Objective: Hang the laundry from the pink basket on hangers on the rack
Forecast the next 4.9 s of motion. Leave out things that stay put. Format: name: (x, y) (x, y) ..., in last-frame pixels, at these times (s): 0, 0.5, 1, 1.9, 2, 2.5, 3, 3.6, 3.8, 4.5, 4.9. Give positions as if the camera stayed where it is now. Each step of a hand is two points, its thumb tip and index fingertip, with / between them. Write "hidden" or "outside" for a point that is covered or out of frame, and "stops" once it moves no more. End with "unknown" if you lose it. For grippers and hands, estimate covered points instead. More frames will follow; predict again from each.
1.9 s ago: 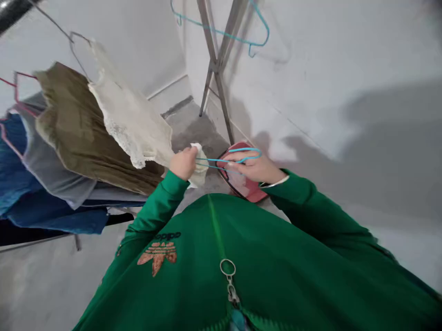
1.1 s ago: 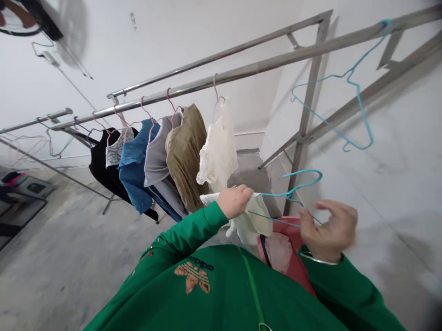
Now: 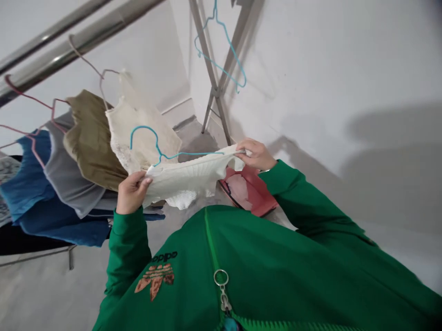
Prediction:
plain white knit top: (190, 177) (186, 178) (184, 180) (206, 185) (208, 186) (208, 186) (211, 191) (222, 192) (205, 190) (197, 185) (214, 189)
turquoise wire hanger: (161, 156) (160, 149) (195, 160) (208, 158) (210, 157) (228, 159) (220, 160) (221, 167) (224, 179) (253, 146) (219, 160)
left hand: (149, 176)/(149, 177) (146, 168)/(148, 169) (173, 170)/(175, 170) (174, 171)/(165, 159) (168, 169)/(167, 159) (158, 169)/(161, 168) (169, 167)/(167, 161) (186, 168)/(190, 159) (169, 167)/(173, 164) (195, 169)/(203, 168) (205, 171)/(209, 165)
right hand: (234, 153)/(237, 153) (235, 164)/(233, 162) (193, 163)/(186, 156) (198, 153)/(200, 161) (199, 151)/(204, 159) (217, 154)/(222, 161) (209, 155)/(212, 162) (217, 165)/(217, 172) (222, 181)/(222, 185) (236, 151)/(234, 144) (212, 164)/(209, 164)

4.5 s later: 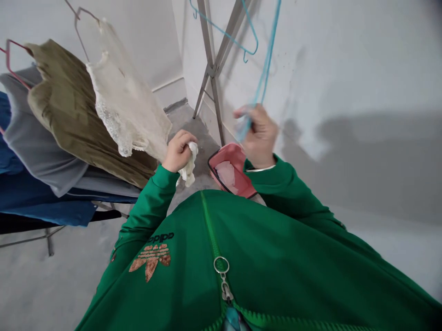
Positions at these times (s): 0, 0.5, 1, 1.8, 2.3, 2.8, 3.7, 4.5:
plain white knit top: (189, 164) (207, 169) (211, 160) (206, 159) (187, 161) (193, 165) (184, 168) (182, 169)
turquoise wire hanger: (251, 118) (213, 138) (246, 133) (250, 138) (238, 145) (225, 152) (209, 134) (176, 142)
left hand: (189, 147)/(196, 146) (198, 151)/(203, 144) (188, 164)/(182, 160) (183, 135)/(184, 139) (180, 131)/(184, 135) (200, 145)/(200, 149) (189, 142)/(188, 143) (162, 151)/(160, 153)
right hand: (235, 123)/(232, 117) (206, 141)/(204, 142) (233, 131)/(231, 131) (238, 141)/(236, 140) unknown

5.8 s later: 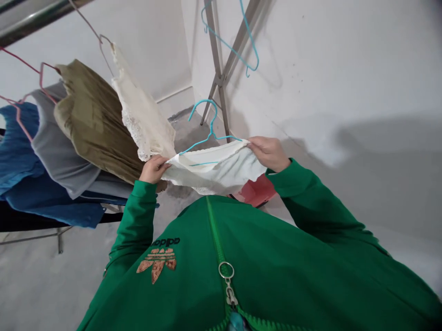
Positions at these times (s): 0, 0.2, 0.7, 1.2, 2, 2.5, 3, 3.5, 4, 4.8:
plain white knit top: (215, 171) (219, 169) (237, 156) (203, 120) (169, 120) (160, 99) stops
turquoise wire hanger: (211, 134) (220, 134) (240, 104) (152, 36) (133, 41) stops
white top with navy trim: (233, 182) (233, 182) (233, 182) (233, 182) (233, 182) (233, 182) (236, 175) (243, 167) (218, 159) (191, 161)
cream lace top on hanger: (142, 115) (142, 115) (142, 115) (148, 131) (131, 132) (126, 112) stops
olive top on hanger: (93, 121) (93, 121) (93, 121) (93, 121) (67, 95) (86, 118) stops
left hand: (171, 164)/(171, 162) (170, 162)/(171, 163) (102, 125)/(111, 137) (106, 69)/(115, 84) (89, 102)/(82, 98) (207, 188)/(204, 192) (207, 216)/(207, 221) (212, 200)/(211, 203) (213, 153)/(211, 152) (143, 152)/(155, 139)
right hand: (246, 145)/(241, 146) (255, 143)/(249, 146) (273, 131)/(270, 136) (179, 68)/(191, 79) (189, 99)/(188, 101) unknown

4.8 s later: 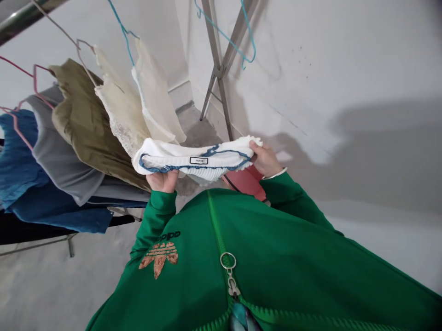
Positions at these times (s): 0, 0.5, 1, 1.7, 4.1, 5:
turquoise wire hanger: (228, 18) (228, 18) (228, 18) (228, 18) outside (239, 170)
white top with navy trim: (197, 159) (233, 136) (223, 174) (205, 161) (183, 207) (180, 187)
left hand: (147, 154)/(158, 140) (189, 166)/(188, 160) (215, 159)/(226, 146) (182, 149)/(179, 145) (184, 184)/(182, 199) (173, 174)/(175, 174)
right hand: (248, 140)/(245, 142) (243, 100)/(235, 112) (206, 133)/(204, 139) (227, 140)/(223, 146) (228, 8)/(228, 23) (238, 172)/(229, 173)

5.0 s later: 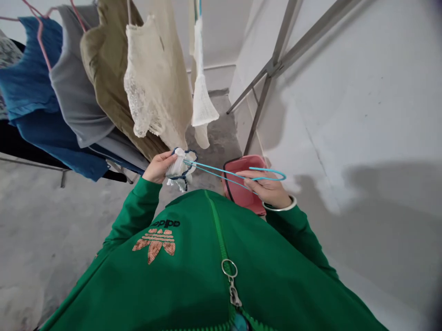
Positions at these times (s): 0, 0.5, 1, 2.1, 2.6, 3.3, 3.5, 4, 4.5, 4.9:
turquoise wire hanger: (247, 178) (210, 170) (212, 143) (178, 150) (181, 142) (180, 140) (185, 145) (179, 136) (197, 143) (225, 134)
white top with navy trim: (181, 168) (191, 179) (192, 175) (187, 172) (195, 165) (196, 165) (197, 165) (193, 158) (203, 160) (214, 165)
left hand: (180, 154)/(181, 154) (192, 167)/(192, 168) (184, 155)/(184, 154) (156, 162)/(157, 162) (162, 154)/(163, 156) (161, 153)/(163, 154) (163, 156)/(165, 156) (161, 151)/(162, 151) (174, 153)/(175, 152) (174, 156)/(170, 152)
right hand: (244, 180)/(234, 176) (208, 171)/(202, 169) (199, 179)/(194, 170) (225, 169)/(224, 170) (235, 163)/(234, 164) (237, 163)/(237, 164) (238, 162)/(238, 163) (234, 178)/(230, 174) (235, 155)/(231, 153) (256, 152)/(249, 151)

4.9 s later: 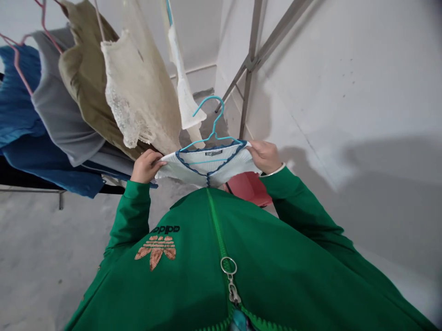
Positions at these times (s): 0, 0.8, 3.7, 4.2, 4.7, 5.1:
turquoise wire hanger: (213, 134) (246, 111) outside outside outside outside
white top with navy trim: (209, 165) (249, 162) (201, 75) (201, 75) (201, 75) (201, 92)
olive top on hanger: (90, 87) (90, 87) (90, 87) (99, 103) (146, 100) (124, 74)
grey top on hanger: (61, 115) (61, 115) (61, 115) (120, 132) (141, 110) (106, 50)
blue shirt on hanger: (28, 129) (28, 129) (28, 129) (109, 141) (147, 128) (112, 92)
grey patterned top on hanger: hidden outside (17, 108) (106, 108) (115, 91) (87, 69)
black top on hanger: (21, 177) (21, 177) (8, 137) (106, 137) (122, 114) (99, 99)
left hand: (168, 162)/(163, 159) (176, 158)/(175, 151) outside (66, 29)/outside (93, 31)/outside (191, 112)/(195, 98)
right hand: (246, 146)/(240, 147) (293, 142)/(283, 149) unknown

